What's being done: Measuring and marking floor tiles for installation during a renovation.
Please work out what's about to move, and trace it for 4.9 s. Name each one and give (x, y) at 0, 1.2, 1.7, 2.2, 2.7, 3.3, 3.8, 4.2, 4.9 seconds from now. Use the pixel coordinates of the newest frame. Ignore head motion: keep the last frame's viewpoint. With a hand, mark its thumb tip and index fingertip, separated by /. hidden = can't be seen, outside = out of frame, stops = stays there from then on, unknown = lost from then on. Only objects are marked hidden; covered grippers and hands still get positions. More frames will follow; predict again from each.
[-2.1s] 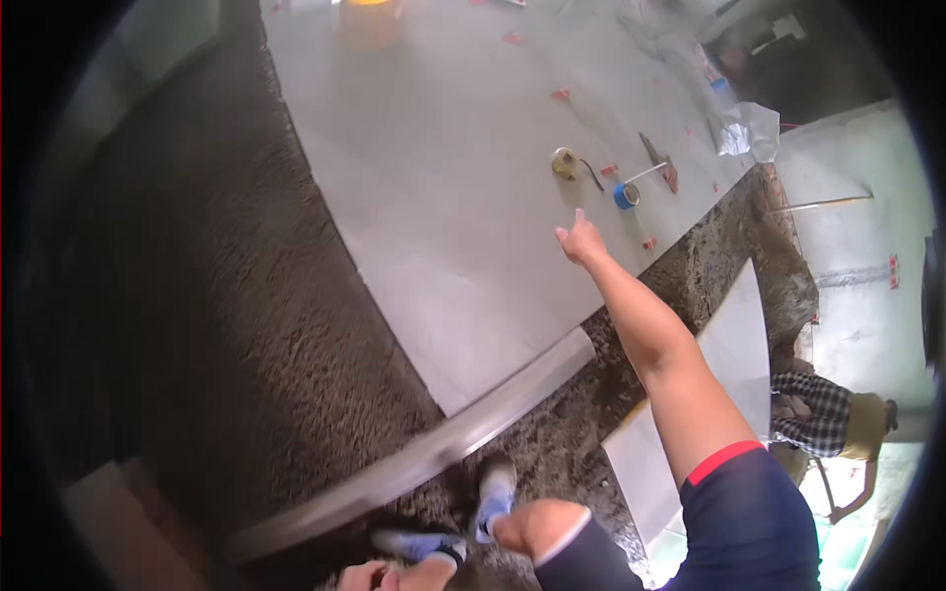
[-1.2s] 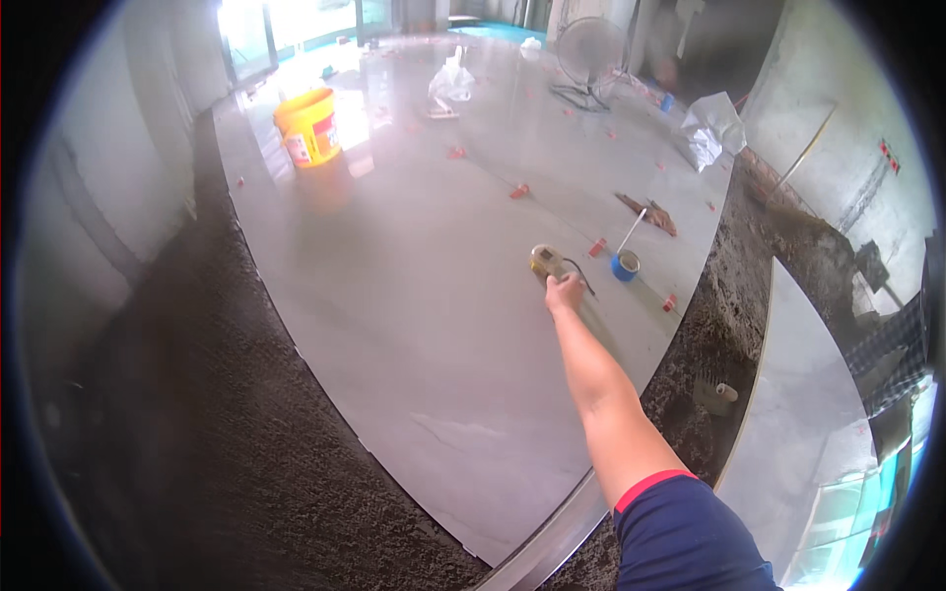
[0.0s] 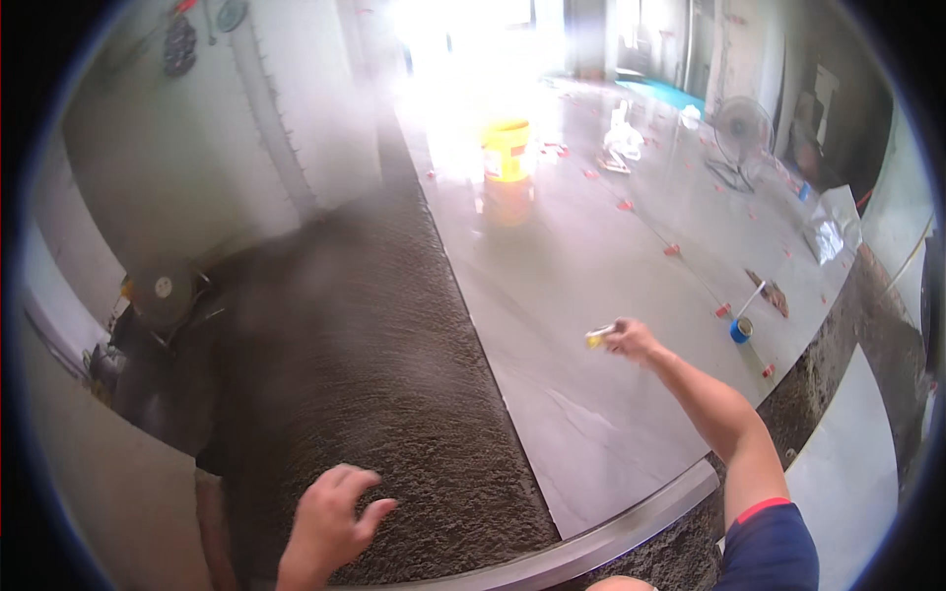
yellowish tape measure: (599, 338) outside outside outside outside outside outside outside outside
left hand: (393, 505)/(375, 484) (371, 575)/outside outside outside (271, 575)/outside (327, 563)/(349, 585) outside outside outside
right hand: (605, 340)/(604, 334) (524, 290)/(498, 308) (449, 306)/(441, 324) (431, 392)/(436, 405) outside (339, 531)/(355, 529) (291, 481)/(300, 493) (321, 541)/(336, 545) outside

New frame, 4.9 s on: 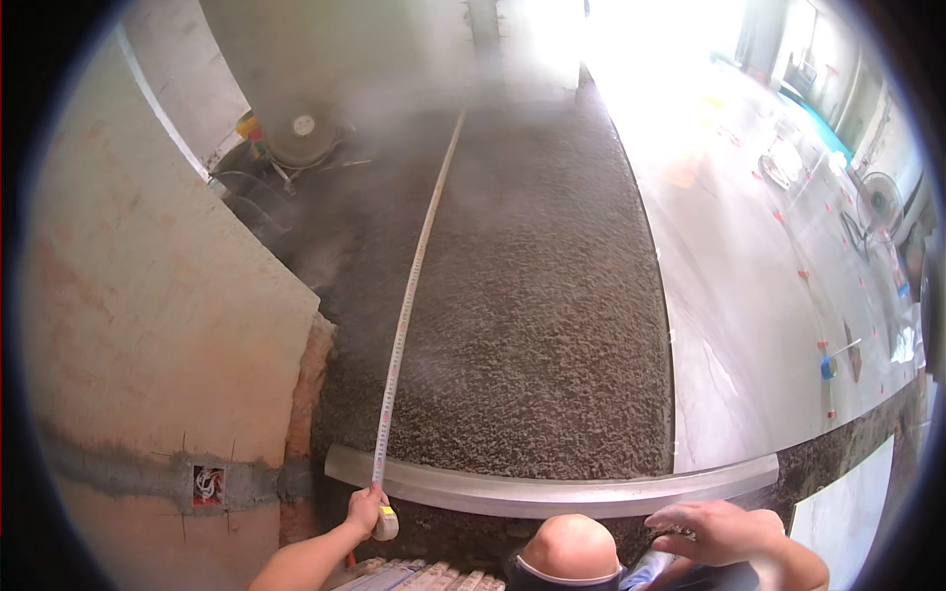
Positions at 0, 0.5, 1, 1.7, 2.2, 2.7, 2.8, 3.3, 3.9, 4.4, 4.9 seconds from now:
yellowish tape measure: (384, 522) (385, 515) (394, 508) stops
left hand: (376, 482)/(386, 504) (376, 479)/(387, 499) (384, 471)/(390, 490) stops
right hand: (656, 550)/(653, 524) (658, 542)/(664, 519) (676, 528)/(673, 506) (676, 529)/(674, 507) (680, 522)/(671, 501) (689, 520)/(678, 501) (689, 522)/(677, 502) (684, 522)/(676, 500) (685, 522)/(677, 501) (687, 520)/(681, 500) (682, 538)/(683, 498)

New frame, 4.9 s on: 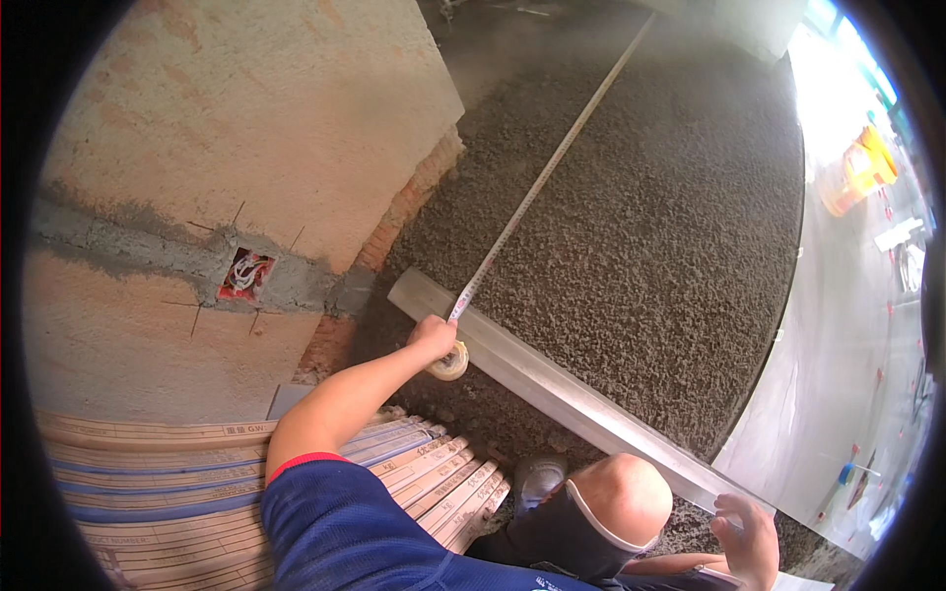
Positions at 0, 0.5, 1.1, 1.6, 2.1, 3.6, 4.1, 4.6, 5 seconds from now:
yellowish tape measure: (448, 359) hidden hidden hidden hidden (627, 491) (627, 497) (628, 503) (626, 518)
left hand: (456, 321)/(447, 332) (449, 326)/(438, 337) (455, 337)/(449, 356) (529, 416)/(525, 431) (571, 420)/(564, 442) (640, 460)/(614, 475) (640, 464)/(621, 478) (644, 469)/(631, 473) (657, 464)/(636, 470)
right hand: (705, 539)/(726, 499) (711, 528)/(719, 503) (701, 529)/(711, 505) (682, 557)/(693, 525) (668, 583)/(686, 547) (695, 572)/(710, 538) (641, 495)/(633, 483) (647, 493)/(624, 479) (644, 499)/(620, 491)

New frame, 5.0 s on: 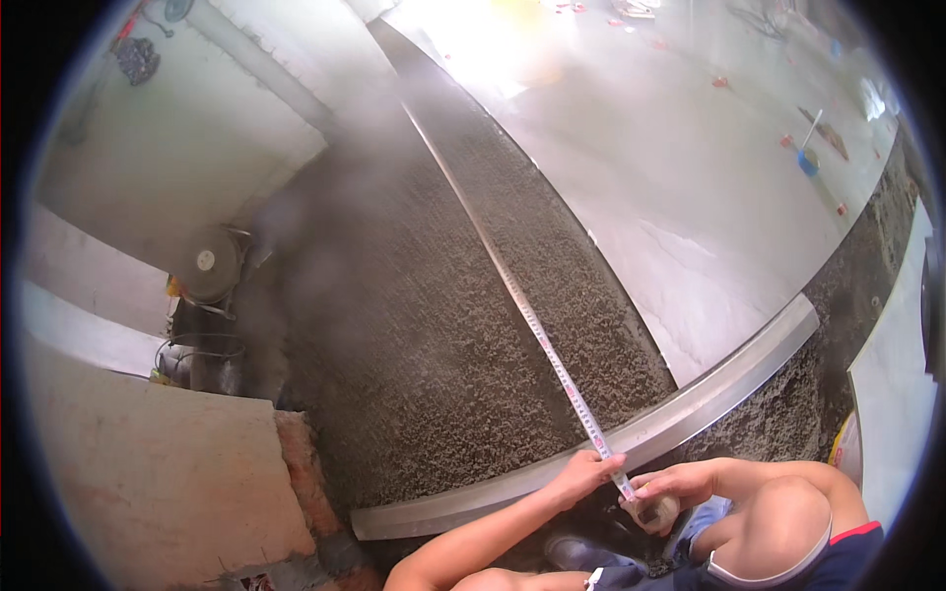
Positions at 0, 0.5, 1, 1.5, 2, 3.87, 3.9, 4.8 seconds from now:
yellowish tape measure: (652, 511) (630, 521) (641, 501) (635, 490) (632, 484) (622, 488) (618, 488) (616, 484)
left hand: (624, 452)/(623, 470) (544, 373)/(540, 396) (538, 370)/(531, 386) (551, 372)/(537, 393) (549, 371)/(537, 396) (563, 381)/(556, 412) (560, 385)/(553, 416) (514, 374)/(541, 352)
right hand: (636, 493)/(620, 502) (621, 499)/(603, 510) (617, 472)/(610, 505) (616, 456)/(605, 493) (611, 453)/(600, 492) (613, 477)/(589, 479) (608, 477)/(584, 477) (612, 517)/(599, 454)

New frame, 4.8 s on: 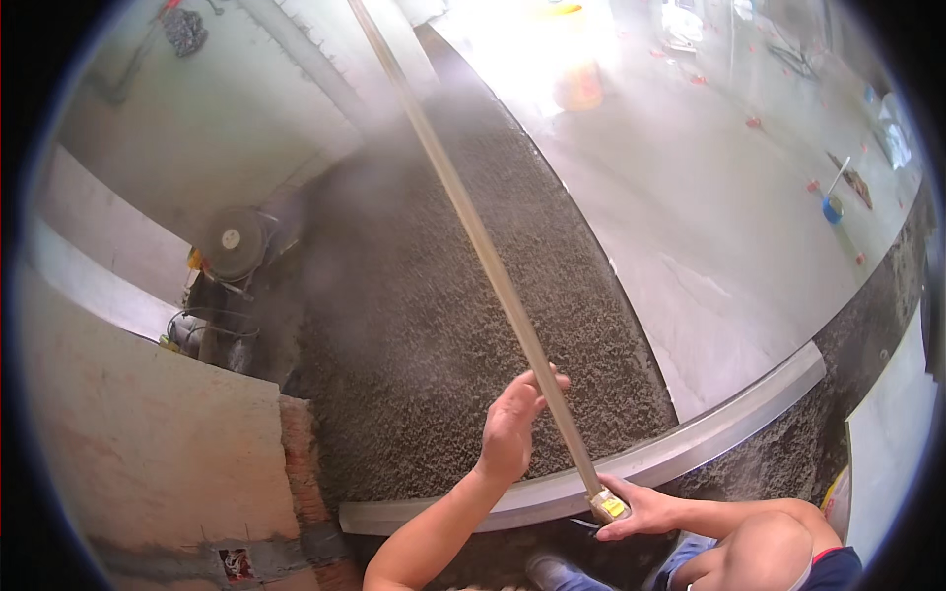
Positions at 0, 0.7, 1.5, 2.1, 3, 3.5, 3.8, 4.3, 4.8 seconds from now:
yellowish tape measure: (608, 507) (597, 477) (638, 335) hidden hidden hidden hidden hidden hidden
left hand: (522, 385)/(551, 369) (546, 421)/(557, 416) (655, 314)/(640, 328) outside unknown
right hand: (599, 538)/(596, 476) (599, 507)/(577, 445) (629, 397)/(619, 305) (752, 540)/(715, 500) unknown

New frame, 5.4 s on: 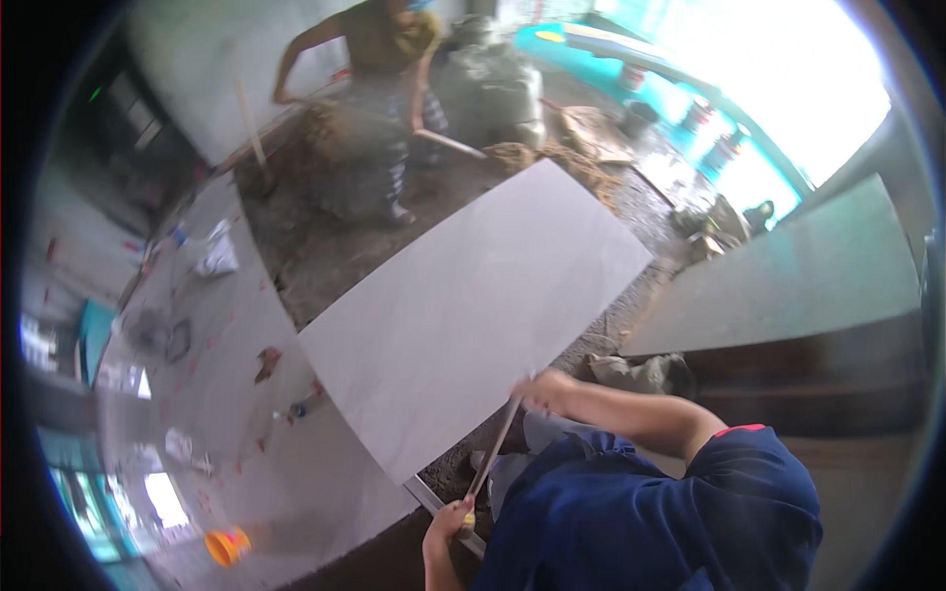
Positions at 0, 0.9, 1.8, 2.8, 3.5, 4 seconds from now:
yellowish tape measure: (466, 520) (517, 419) (544, 379) (391, 505) (391, 500) hidden
white marker pen: (529, 378) (592, 341) (615, 312) (453, 410) (452, 445) (457, 466)
small marker cap: hidden hidden hidden (427, 412) (413, 370) (413, 370)
left hand: (471, 495)/(471, 514) (527, 396)/(520, 413) (549, 352)/(542, 366) (405, 486)/(402, 494) (403, 481)/(402, 487) (401, 482)/(402, 484)
right hand: (510, 389)/(522, 396) (583, 333)/(577, 342) (605, 305)/(601, 316) (438, 411)/(446, 409) (425, 443)/(430, 442) (439, 469)/(430, 466)

